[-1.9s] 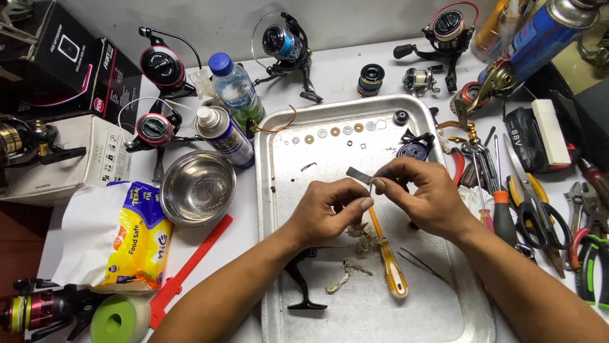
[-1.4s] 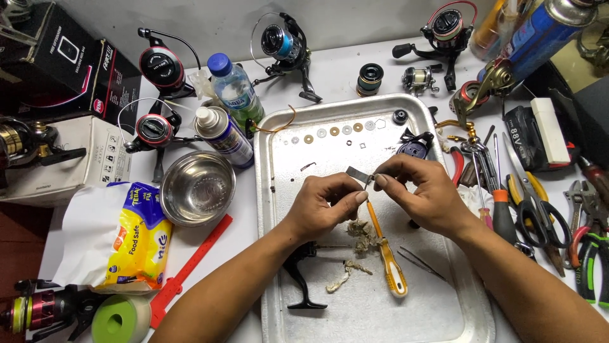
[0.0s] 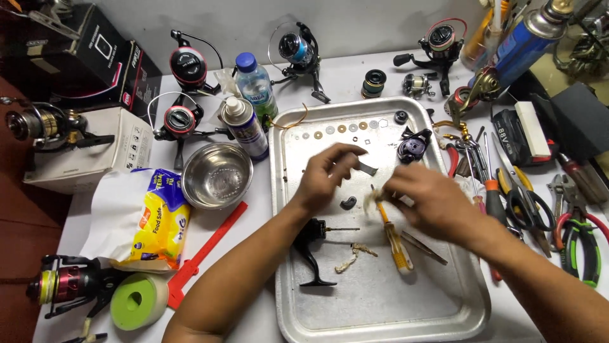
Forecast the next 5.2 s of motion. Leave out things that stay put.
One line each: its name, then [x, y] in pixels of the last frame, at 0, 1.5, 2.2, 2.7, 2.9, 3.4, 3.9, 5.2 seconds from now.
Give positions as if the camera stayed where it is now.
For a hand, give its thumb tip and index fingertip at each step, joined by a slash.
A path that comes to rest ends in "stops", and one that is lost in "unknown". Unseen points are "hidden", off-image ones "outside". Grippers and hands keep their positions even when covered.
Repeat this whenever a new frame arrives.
dirty crumpled cloth scrap: [373, 198] [386, 191] [389, 195] [385, 198] [389, 201] [387, 180] [383, 182] [387, 174]
small hooked metal pin: [321, 154] [321, 154] [321, 154] [321, 154] [321, 154] [321, 154] [335, 151] hidden
left hand: [356, 158]/[365, 148] [390, 204]/[384, 190] [387, 211]/[377, 212] [382, 211]/[380, 199] [364, 177]/[363, 168] [317, 161]/[311, 156] [332, 155]/[328, 152] [379, 181]/[379, 162]
right hand: [389, 204]/[389, 198] [387, 190]/[401, 219] [385, 202]/[389, 216] [383, 198]/[387, 208] [392, 186]/[408, 212] [393, 172]/[398, 194] [393, 180]/[382, 171] [395, 183]/[394, 164]

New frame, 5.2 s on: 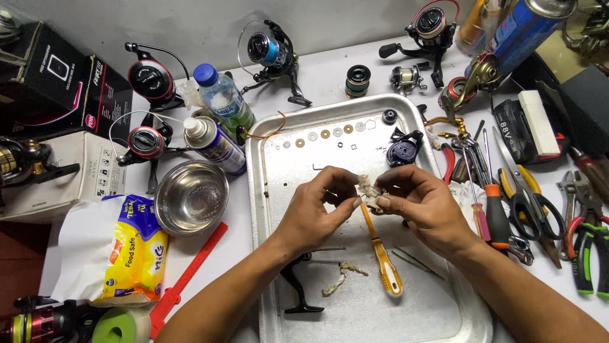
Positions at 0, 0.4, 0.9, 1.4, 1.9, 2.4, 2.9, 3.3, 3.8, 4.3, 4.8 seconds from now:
dirty crumpled cloth scrap: [369, 192] [370, 205] [369, 209] [370, 201] [368, 210] [373, 193] [367, 213] [362, 214] [375, 206] [371, 206] [370, 209]
left hand: [361, 200]/[360, 179] [365, 208]/[365, 184] [364, 210]/[365, 185] [358, 202]/[356, 180] [363, 204]/[360, 183] [357, 200]/[352, 180] [357, 204]/[349, 182] [364, 208]/[358, 186] [368, 203]/[371, 191] [363, 200]/[366, 195] [364, 200]/[368, 198]
right hand: [381, 198]/[380, 176] [371, 203]/[366, 197] [371, 206]/[369, 204] [378, 193]/[373, 195] [371, 201]/[368, 201] [383, 190]/[376, 187] [370, 210]/[368, 211] [364, 214]/[361, 211] [376, 195]/[371, 198] [372, 204]/[366, 200] [372, 201]/[366, 200]

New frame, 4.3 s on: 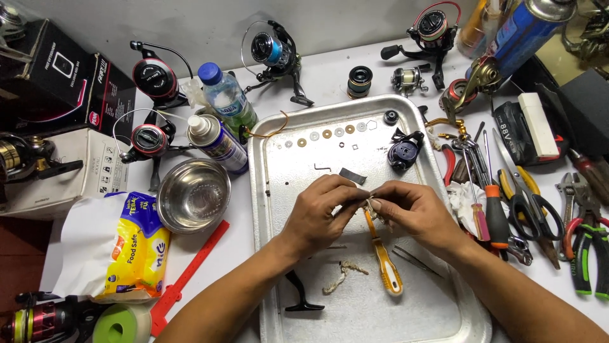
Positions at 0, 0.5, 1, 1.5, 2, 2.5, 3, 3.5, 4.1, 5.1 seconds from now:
dirty crumpled cloth scrap: [372, 205] [371, 208] [370, 208] [374, 189] [368, 204] [371, 216] [381, 196] [383, 196] hidden hidden
left hand: [364, 199]/[367, 194] [365, 199]/[369, 197] [363, 201]/[367, 201] [362, 200]/[363, 196] [360, 204]/[363, 200] [362, 208]/[368, 205] [359, 202]/[363, 199] [343, 186]/[347, 182] [298, 170]/[300, 168] [366, 203]/[361, 185]
right hand: [373, 203]/[366, 199] [373, 200]/[367, 199] [371, 204]/[366, 203] [384, 190]/[379, 182] [375, 208]/[370, 204] [375, 207]/[373, 209] [383, 190]/[381, 189] [381, 191]/[380, 187] [381, 208]/[388, 206] [374, 216]/[369, 208]

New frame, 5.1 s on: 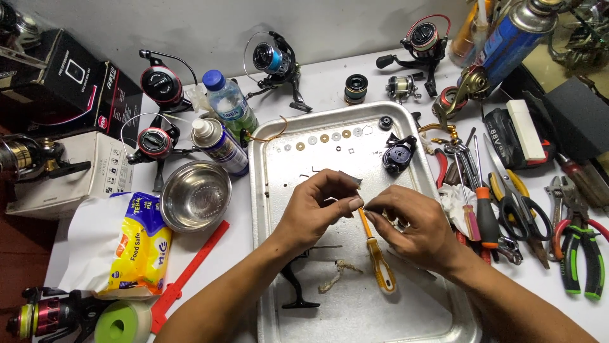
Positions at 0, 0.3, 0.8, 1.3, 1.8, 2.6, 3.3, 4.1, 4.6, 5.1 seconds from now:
dirty crumpled cloth scrap: hidden hidden [379, 208] [379, 208] [368, 219] [348, 239] [344, 244] [343, 243] [344, 251] [337, 251]
small coil spring: [363, 207] [366, 210] [350, 252] [350, 254] [341, 243] hidden hidden hidden hidden hidden
left hand: [361, 202]/[356, 185] [361, 215]/[362, 200] [343, 255]/[344, 257] [342, 254]/[349, 258] [333, 247]/[335, 245] [345, 254]/[348, 246] [342, 251]/[339, 245] [342, 249]/[341, 244] [337, 246]/[338, 249] [348, 254]/[347, 250]
right hand: [368, 215]/[363, 207] [373, 212]/[366, 210] [355, 250]/[354, 251] [356, 247]/[359, 256] [372, 228]/[366, 216] [359, 241]/[354, 235] [351, 255]/[346, 230] [351, 252]/[346, 235] [345, 265]/[335, 237] [348, 253]/[344, 244]

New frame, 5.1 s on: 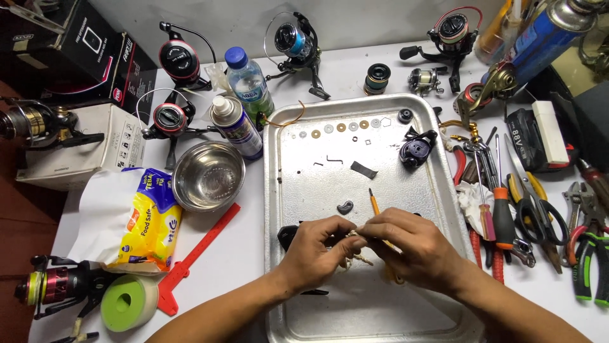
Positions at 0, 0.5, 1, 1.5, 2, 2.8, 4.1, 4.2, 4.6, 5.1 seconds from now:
dirty crumpled cloth scrap: [356, 238] [351, 227] [339, 219] [351, 231] [357, 223] [358, 225] [352, 228] [352, 228] [358, 230] [359, 230]
left hand: [365, 243]/[362, 239] [346, 219]/[349, 235] [337, 213]/[342, 238] [347, 228]/[345, 238] [352, 231]/[352, 225] [352, 228]/[355, 219] [356, 236]/[350, 230] [359, 239]/[352, 226] [350, 234]/[347, 232] [346, 230]/[342, 229]
right hand: [365, 242]/[362, 232] [540, 338]/[517, 284] [468, 291]/[452, 204] [357, 241]/[348, 219] [366, 224]/[361, 219] [364, 227]/[357, 218] [356, 240]/[358, 230] [360, 237]/[359, 230] [355, 240]/[356, 229] [356, 240]/[357, 228]

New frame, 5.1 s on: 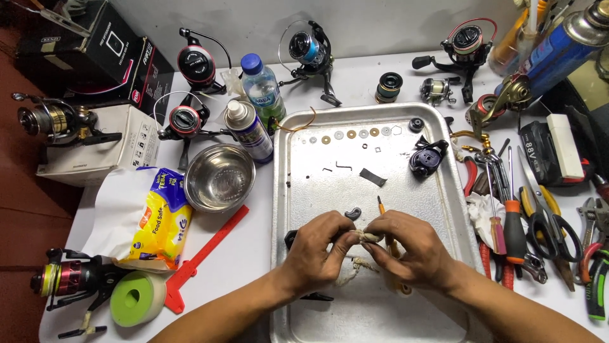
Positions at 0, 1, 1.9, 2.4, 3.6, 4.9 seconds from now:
left hand: [355, 236]/[351, 235] [365, 242]/[358, 234] [364, 240]/[366, 221] [356, 231]/[364, 214] [367, 243]/[362, 223] [364, 237]/[360, 235]
right hand: [365, 248]/[367, 236] [376, 241]/[373, 217] [371, 235]/[374, 220] [371, 232]/[364, 232] [375, 230]/[370, 232] [366, 239]/[368, 226]

